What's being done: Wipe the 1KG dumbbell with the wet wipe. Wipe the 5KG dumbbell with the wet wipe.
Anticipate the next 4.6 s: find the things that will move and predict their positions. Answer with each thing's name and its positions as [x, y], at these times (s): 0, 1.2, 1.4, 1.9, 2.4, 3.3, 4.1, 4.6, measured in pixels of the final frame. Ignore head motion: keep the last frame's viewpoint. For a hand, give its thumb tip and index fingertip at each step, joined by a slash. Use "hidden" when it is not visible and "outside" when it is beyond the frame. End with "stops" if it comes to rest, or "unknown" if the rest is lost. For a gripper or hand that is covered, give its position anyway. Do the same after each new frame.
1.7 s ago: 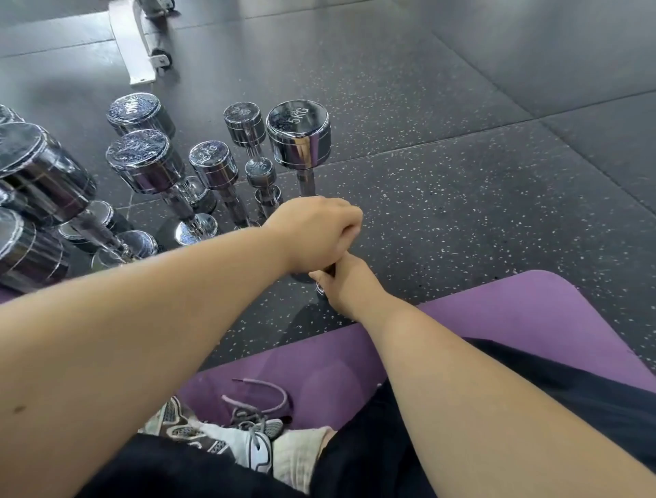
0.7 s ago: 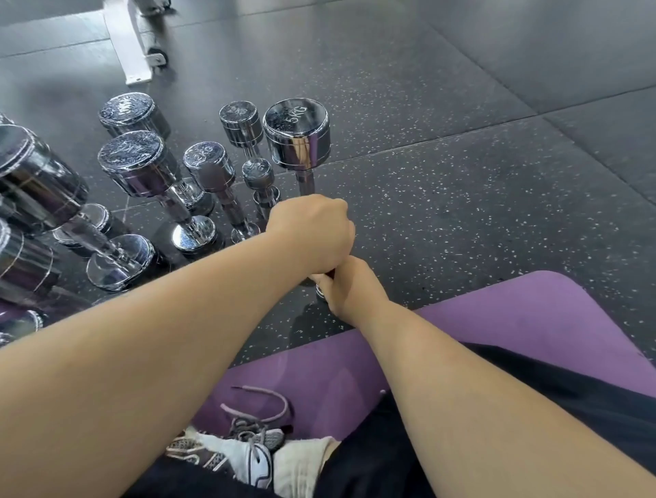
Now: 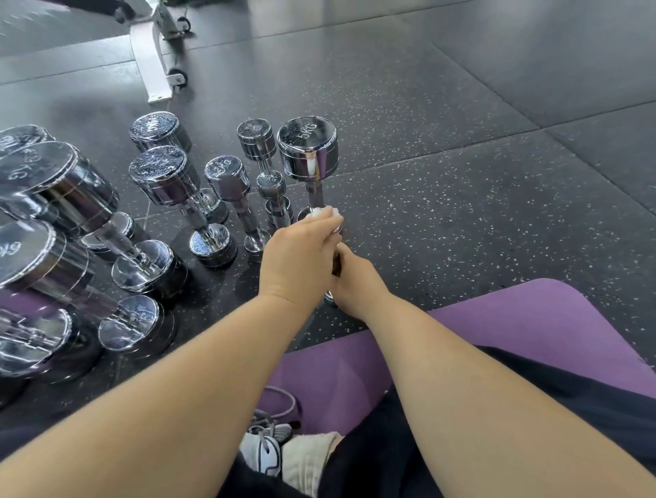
small chrome 1KG dumbbell: [334, 262] [414, 204] stops
white wet wipe: [323, 214] [329, 217] [309, 182] [286, 163] [309, 202] [310, 205] [300, 225] [303, 190]
chrome 5KG dumbbell: [313, 183] [313, 183] [313, 183] [319, 187] [343, 253] [331, 267] stops
left hand: [333, 230]/[342, 223] [314, 182]/[325, 169] [288, 162]/[296, 132] [259, 149]/[272, 131] [302, 206]/[319, 182] [299, 247]/[310, 223] [282, 258]/[310, 226] [273, 264]/[306, 225]
right hand: [320, 272]/[327, 264] [379, 276]/[392, 283] [326, 220]/[343, 204] [309, 190]/[306, 186] [316, 249]/[324, 238] [352, 205]/[322, 194] [319, 232]/[304, 210] [320, 189]/[314, 172]

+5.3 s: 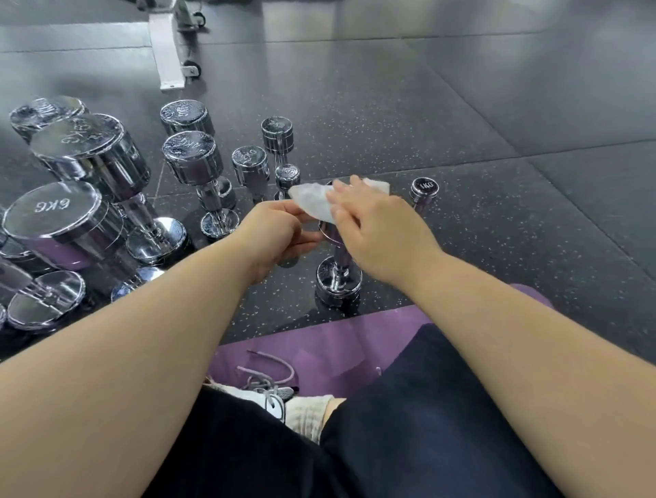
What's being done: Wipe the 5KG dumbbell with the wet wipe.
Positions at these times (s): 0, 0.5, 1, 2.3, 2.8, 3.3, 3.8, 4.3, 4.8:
white wet wipe: [326, 199] [377, 207] [377, 196] [344, 245] [339, 236] [329, 182] [322, 254] [330, 189] [342, 189]
left hand: [292, 241]/[326, 212] [286, 236]/[321, 213] [292, 241]/[327, 213] [335, 229]/[342, 219] [317, 212]/[326, 212] [319, 170]/[348, 189] [337, 198]/[357, 213] [316, 179]/[332, 168] [327, 171]/[343, 182]
right hand: [339, 204]/[328, 187] [376, 229]/[351, 207] [375, 232]/[366, 189] [381, 201]/[379, 204] [376, 192]/[368, 197] [376, 192]/[366, 204] [376, 187]/[370, 202] [374, 181]/[363, 183] [349, 173]/[337, 174]

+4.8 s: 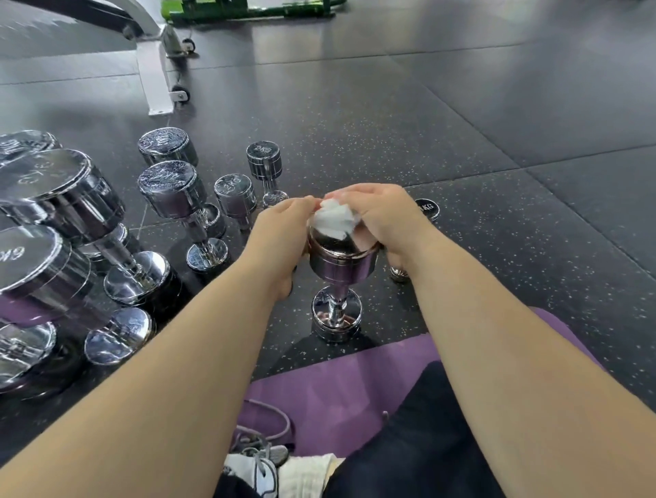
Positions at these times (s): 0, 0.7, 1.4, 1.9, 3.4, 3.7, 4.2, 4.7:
white wet wipe: [334, 219] [378, 249] [355, 221] [375, 264] [342, 295] [345, 280] [371, 265] [336, 282]
left hand: [316, 201]/[335, 212] [302, 203]/[343, 234] [294, 206]/[331, 227] [299, 212]/[323, 230] [302, 248]/[328, 283] [289, 245]/[318, 260] [280, 240]/[313, 251] [332, 303]/[340, 298]
right hand: [341, 201]/[328, 203] [363, 242]/[368, 259] [374, 227]/[352, 211] [382, 254]/[370, 249] [341, 305]/[327, 278] [351, 290]/[339, 266] [394, 253]/[373, 254] [390, 236]/[340, 266]

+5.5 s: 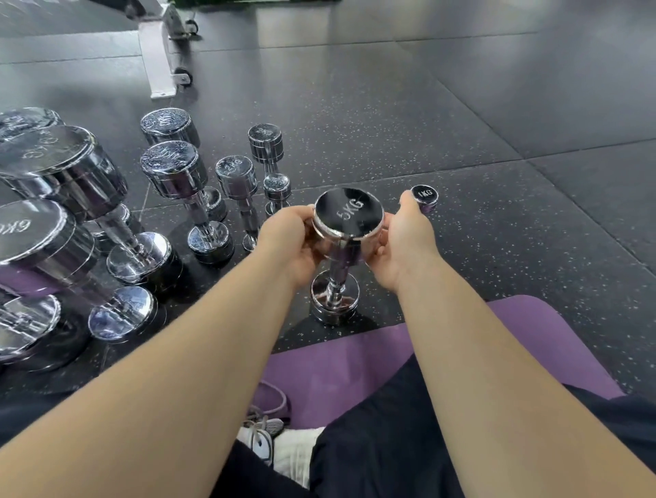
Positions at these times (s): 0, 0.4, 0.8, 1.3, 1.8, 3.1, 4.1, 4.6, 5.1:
white wet wipe: [331, 220] [330, 196] [314, 197] [303, 216] [307, 206] [262, 231] [216, 266] [251, 284] [279, 299]
chrome 5KG dumbbell: [341, 259] [341, 259] [341, 259] [341, 259] [341, 259] [323, 258] [236, 295] [257, 288] [259, 282]
left hand: [320, 224]/[325, 219] [323, 198]/[336, 180] [312, 197]/[332, 183] [307, 223]/[330, 254] [311, 226]/[320, 223] [251, 222]/[240, 207] [207, 245]/[224, 246] [284, 301]/[292, 287] [267, 282]/[269, 274]
right hand: [401, 195]/[360, 214] [399, 195]/[352, 213] [396, 193]/[354, 213] [389, 181]/[351, 194] [388, 192]/[352, 205] [305, 261]/[299, 261] [266, 289]/[256, 284] [301, 300]/[302, 252] [297, 293]/[303, 247]

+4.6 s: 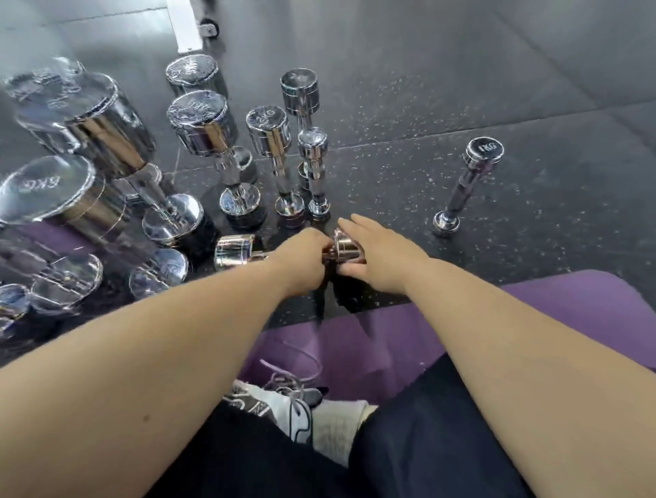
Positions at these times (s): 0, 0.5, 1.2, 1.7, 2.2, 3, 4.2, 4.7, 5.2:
white wet wipe: [285, 249] [314, 265] [324, 269] [324, 276] [330, 274] [305, 278] [281, 268] [267, 300] [344, 232]
left hand: [319, 267]/[327, 253] [301, 248]/[303, 239] [325, 266]/[325, 260] [336, 270]/[324, 267] [321, 263]/[324, 252] [294, 268]/[295, 254] [255, 245]/[265, 253] [256, 274]/[256, 273] [326, 235]/[340, 212]
right hand: [337, 267]/[338, 216] [333, 260]/[340, 210] [333, 265]/[339, 212] [335, 267]/[338, 215] [334, 269]/[338, 215] [333, 272]/[337, 219] [332, 271]/[339, 214] [330, 271]/[339, 213] [364, 239]/[370, 214]

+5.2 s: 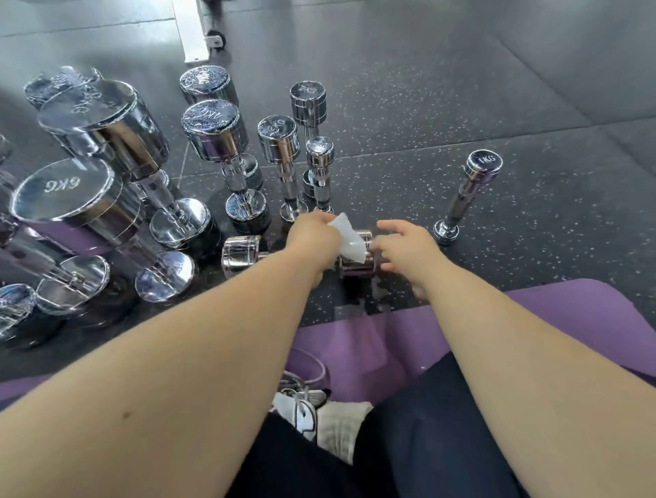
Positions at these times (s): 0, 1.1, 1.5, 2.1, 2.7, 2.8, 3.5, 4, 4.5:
white wet wipe: [348, 238] [367, 182] [377, 153] [299, 172] [393, 174] [402, 176] [414, 169] [392, 143] [327, 171]
chrome 5KG dumbbell: [299, 256] [355, 231] [363, 233] stops
left hand: [330, 240]/[344, 219] [356, 170]/[356, 225] [335, 146]/[391, 179] [307, 155]/[345, 177] [401, 177]/[369, 185] [385, 163]/[374, 168] [412, 183]/[410, 143] [406, 152]/[387, 120] [324, 165]/[358, 179]
right hand: [367, 245]/[373, 221] [383, 205]/[367, 217] [391, 156]/[373, 142] [340, 215]/[323, 162] [392, 216]/[395, 145] [395, 213]/[409, 133] [424, 171]/[386, 171] [427, 167]/[378, 173] [421, 171]/[376, 175]

